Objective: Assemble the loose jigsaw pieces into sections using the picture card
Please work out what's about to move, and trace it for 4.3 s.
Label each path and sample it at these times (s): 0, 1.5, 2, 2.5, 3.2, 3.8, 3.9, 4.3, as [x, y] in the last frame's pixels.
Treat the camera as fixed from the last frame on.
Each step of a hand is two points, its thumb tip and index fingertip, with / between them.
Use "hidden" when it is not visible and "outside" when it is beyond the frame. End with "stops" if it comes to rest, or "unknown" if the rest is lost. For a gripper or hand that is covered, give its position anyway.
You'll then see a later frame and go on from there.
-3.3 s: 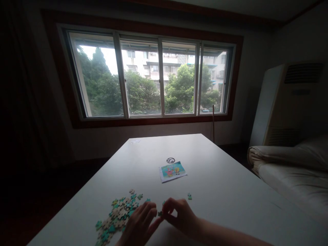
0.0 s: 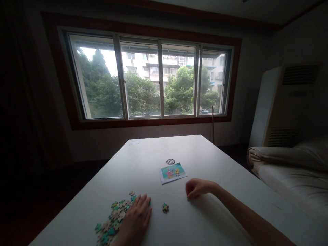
left hand: [147, 209]/[151, 199] [139, 207]/[149, 200] [139, 204]/[148, 205] [139, 205]/[148, 203] [156, 219]/[159, 226] [159, 223]/[163, 226] [160, 228]/[164, 228] [160, 225]/[168, 222]
right hand: [189, 200]/[189, 198] [189, 201]/[190, 196] [189, 200]/[190, 196] [174, 191]/[177, 194] [167, 211]/[164, 212] [166, 223]/[161, 218] [166, 223]/[162, 221] [167, 219]/[167, 224]

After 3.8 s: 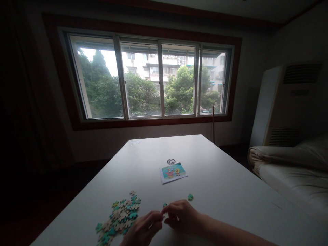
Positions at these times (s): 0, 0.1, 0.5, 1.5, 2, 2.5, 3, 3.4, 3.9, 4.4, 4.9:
teal jigsaw piece: hidden hidden [166, 213] [166, 215] [165, 219] [167, 213] [169, 208] [175, 197] [178, 192] [176, 192] [187, 195]
left hand: [160, 223]/[163, 225] [160, 227]/[165, 227] [160, 224]/[168, 221] [159, 223]/[166, 215] [161, 223]/[166, 219] [161, 219]/[166, 210] [152, 207]/[152, 195] [149, 208]/[152, 197] [149, 209]/[152, 197] [147, 210]/[151, 199] [146, 210]/[151, 200]
right hand: [166, 222]/[162, 218] [166, 222]/[162, 220] [168, 218]/[167, 223] [168, 219]/[172, 226] [166, 225]/[170, 228] [169, 211]/[169, 216] [169, 208]/[170, 214] [177, 194]/[176, 198] [179, 189]/[178, 194] [177, 190]/[179, 196] [186, 189]/[188, 195]

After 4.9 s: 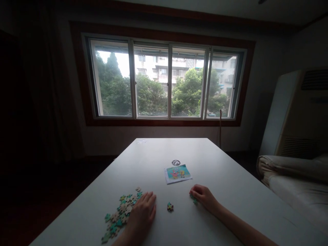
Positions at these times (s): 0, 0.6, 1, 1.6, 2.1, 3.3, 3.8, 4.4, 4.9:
left hand: [152, 206]/[157, 197] [146, 202]/[153, 197] [147, 200]/[154, 200] [144, 202]/[152, 199] [146, 200]/[153, 201] [149, 199]/[151, 203] [152, 197]/[157, 196] [153, 196]/[158, 196] [157, 200]/[159, 197]

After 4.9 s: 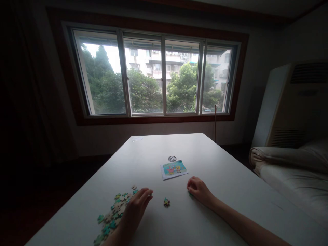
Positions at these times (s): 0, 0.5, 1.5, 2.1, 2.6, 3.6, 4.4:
teal patterned jigsaw piece: [151, 194] [152, 195] hidden hidden [165, 209] [176, 218] hidden
left hand: [152, 197]/[153, 194] [153, 197]/[153, 194] [151, 196]/[152, 197] [148, 196]/[158, 192] [162, 218]/[166, 218] [173, 230]/[179, 227] [174, 234]/[175, 234]
right hand: [190, 188]/[188, 190] [190, 188]/[189, 190] [190, 188]/[188, 190] [191, 186]/[188, 185] [181, 209]/[173, 201] [177, 220]/[178, 217] [177, 226]/[177, 224]

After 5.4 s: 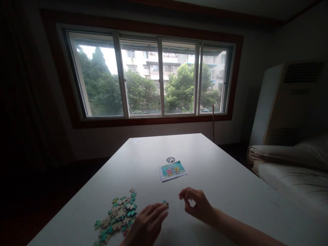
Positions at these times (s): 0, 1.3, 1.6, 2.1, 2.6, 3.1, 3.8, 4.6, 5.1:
pale green jigsaw piece: [132, 191] [132, 191] [132, 191] hidden hidden hidden [149, 195] hidden hidden
left hand: [158, 217]/[169, 214] [144, 202]/[147, 195] [141, 200]/[144, 192] [140, 199]/[143, 190] [141, 199]/[144, 192] [138, 199]/[145, 198] [145, 199]/[151, 198] [145, 197]/[149, 193] [147, 196]/[149, 194]
right hand: [188, 203]/[187, 205] [190, 189]/[188, 192] stops

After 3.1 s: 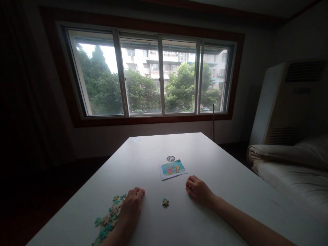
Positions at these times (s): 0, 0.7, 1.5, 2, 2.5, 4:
left hand: [138, 196]/[145, 196] [145, 196]/[151, 196] [145, 195]/[149, 191] [147, 194]/[149, 192] [147, 195]/[148, 197] [151, 197]/[150, 195]

